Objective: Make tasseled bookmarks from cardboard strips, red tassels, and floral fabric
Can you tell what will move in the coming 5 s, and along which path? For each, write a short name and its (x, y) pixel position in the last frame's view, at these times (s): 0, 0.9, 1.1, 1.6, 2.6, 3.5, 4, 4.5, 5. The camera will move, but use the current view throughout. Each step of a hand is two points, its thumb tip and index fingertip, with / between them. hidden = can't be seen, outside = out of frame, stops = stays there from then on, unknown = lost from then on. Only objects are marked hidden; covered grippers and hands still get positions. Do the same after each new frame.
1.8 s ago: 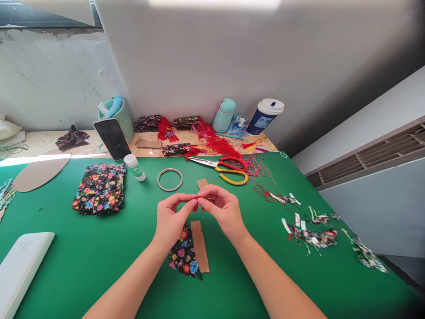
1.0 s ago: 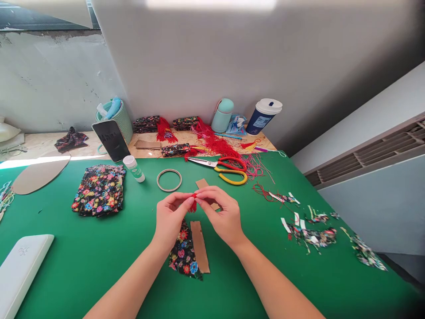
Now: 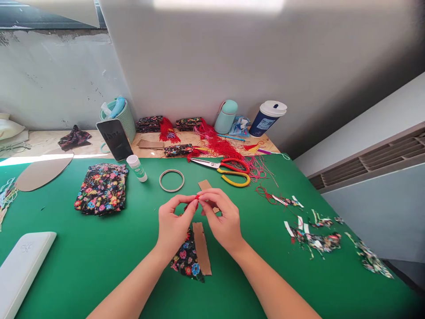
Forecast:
left hand: (197, 201)/(198, 199) (197, 204)/(200, 201) (197, 200)/(199, 198) (200, 201)/(201, 198) (197, 198)/(197, 197) (201, 200)/(202, 197) (202, 200)/(204, 198) (204, 202)/(202, 201) (205, 203)/(206, 198)
right hand: (203, 201)/(197, 201) (204, 203)/(196, 201) (203, 203)/(197, 202) (202, 199)/(201, 198) (203, 203)/(198, 201) (203, 199)/(201, 198) (204, 199)/(203, 199) (204, 200)/(200, 199) (211, 192)/(208, 192)

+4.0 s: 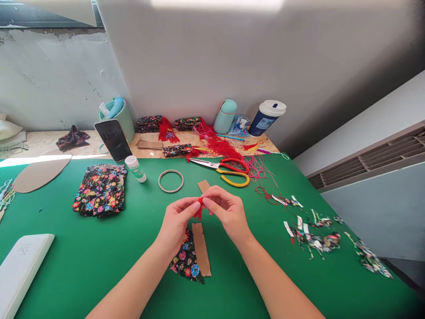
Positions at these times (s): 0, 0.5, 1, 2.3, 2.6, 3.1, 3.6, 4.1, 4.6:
small red tassel: (199, 208) (199, 202) (205, 203) (202, 203) (196, 200) (188, 194) (187, 196) (189, 197) (183, 197)
left hand: (201, 201)/(203, 199) (203, 203)/(201, 202) (204, 204)/(206, 199) (204, 226)/(218, 214) (193, 210)/(207, 195) (166, 188)/(185, 179) (169, 187)/(186, 181) (193, 205)/(204, 196) (176, 192)/(194, 190)
right hand: (203, 200)/(202, 200) (203, 201)/(199, 200) (210, 193)/(207, 193) (204, 198)/(206, 201) (212, 187)/(205, 186) (206, 190)/(201, 187) (201, 196)/(200, 193) (232, 179)/(223, 172) (215, 178)/(210, 175)

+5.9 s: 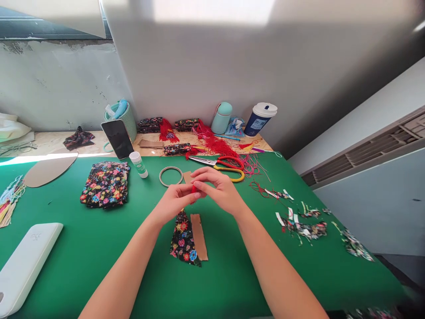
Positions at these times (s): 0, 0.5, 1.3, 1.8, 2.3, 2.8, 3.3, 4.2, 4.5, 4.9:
small red tassel: (194, 189) (192, 191) (185, 187) (184, 187) (178, 185) (180, 183) (199, 180) (201, 180) (205, 181) (227, 190)
scissors with red and yellow handles: (218, 165) (218, 165) (219, 163) (230, 160) (243, 155) (247, 197) (224, 252) (224, 246) (233, 243) (270, 191)
left hand: (203, 194)/(208, 192) (203, 189)/(206, 190) (195, 183)/(196, 183) (194, 184)/(195, 182) (177, 177)/(183, 173) (179, 175)/(183, 171) (194, 175)/(197, 169) (197, 174)/(199, 169) (202, 175)/(205, 169) (225, 192)/(234, 183)
right hand: (195, 183)/(191, 185) (199, 177)/(195, 173) (230, 168)/(225, 160) (243, 162)/(236, 157) (233, 159)/(241, 162) (250, 195)/(231, 211) (228, 256)/(211, 276) (225, 253)/(216, 270) (226, 242)/(223, 259) (234, 192)/(247, 192)

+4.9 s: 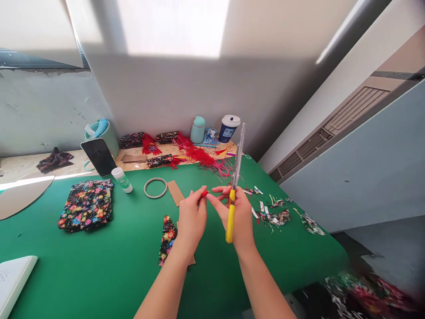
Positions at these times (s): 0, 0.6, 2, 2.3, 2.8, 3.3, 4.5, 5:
small red tassel: (204, 193) (194, 196) (184, 187) (185, 185) (187, 185) (187, 188) (186, 188) (188, 184)
scissors with red and yellow handles: (234, 189) (212, 185) (208, 240) (204, 242) (204, 241) (203, 243) (203, 242) (201, 235)
left hand: (204, 196)/(210, 186) (196, 213)/(204, 211) (176, 190)/(179, 179) (176, 191)/(179, 179) (180, 190)/(182, 178) (184, 185)/(181, 179) (183, 185)/(181, 179) (185, 181)/(182, 176)
right hand: (208, 194)/(219, 192) (196, 191)/(205, 189) (197, 250)/(193, 240) (190, 249)/(186, 242) (205, 249)/(194, 276) (205, 251)/(197, 277) (202, 247)/(193, 269) (196, 241)/(190, 258)

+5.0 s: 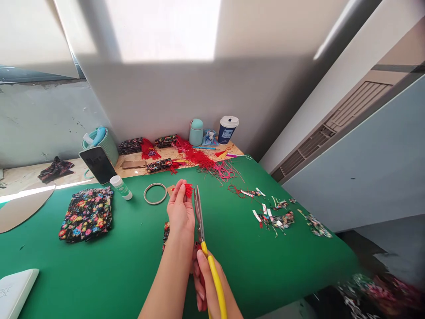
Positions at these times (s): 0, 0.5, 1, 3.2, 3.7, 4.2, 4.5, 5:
small red tassel: (187, 190) (189, 189) (188, 191) (195, 192) (193, 191) (184, 191) (161, 188) (171, 198)
scissors with red and yellow handles: (202, 243) (202, 238) (200, 237) hidden (208, 244) (221, 231) (229, 224) (226, 210)
left hand: (183, 186)/(180, 182) (185, 186)/(183, 181) (185, 187)/(182, 182) (192, 189)/(189, 185) (190, 188)/(187, 183) (182, 187)/(179, 182) (170, 188)/(169, 181) (175, 202)/(177, 209)
right hand: (197, 250)/(192, 267) (196, 244)/(197, 270) (191, 252)/(188, 246) unknown

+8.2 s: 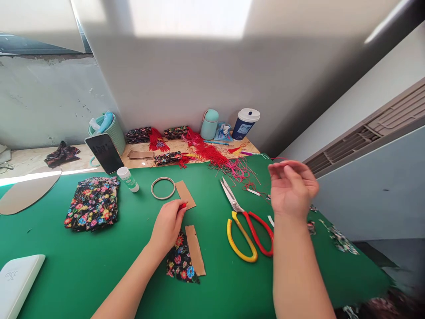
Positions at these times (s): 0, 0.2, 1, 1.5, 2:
thin red thread: (270, 171) (222, 181) (233, 175) hidden hidden
right hand: (282, 168)/(287, 165) (231, 172)/(231, 170) (236, 167)/(241, 163) (223, 189)/(229, 183) (231, 177)/(233, 175)

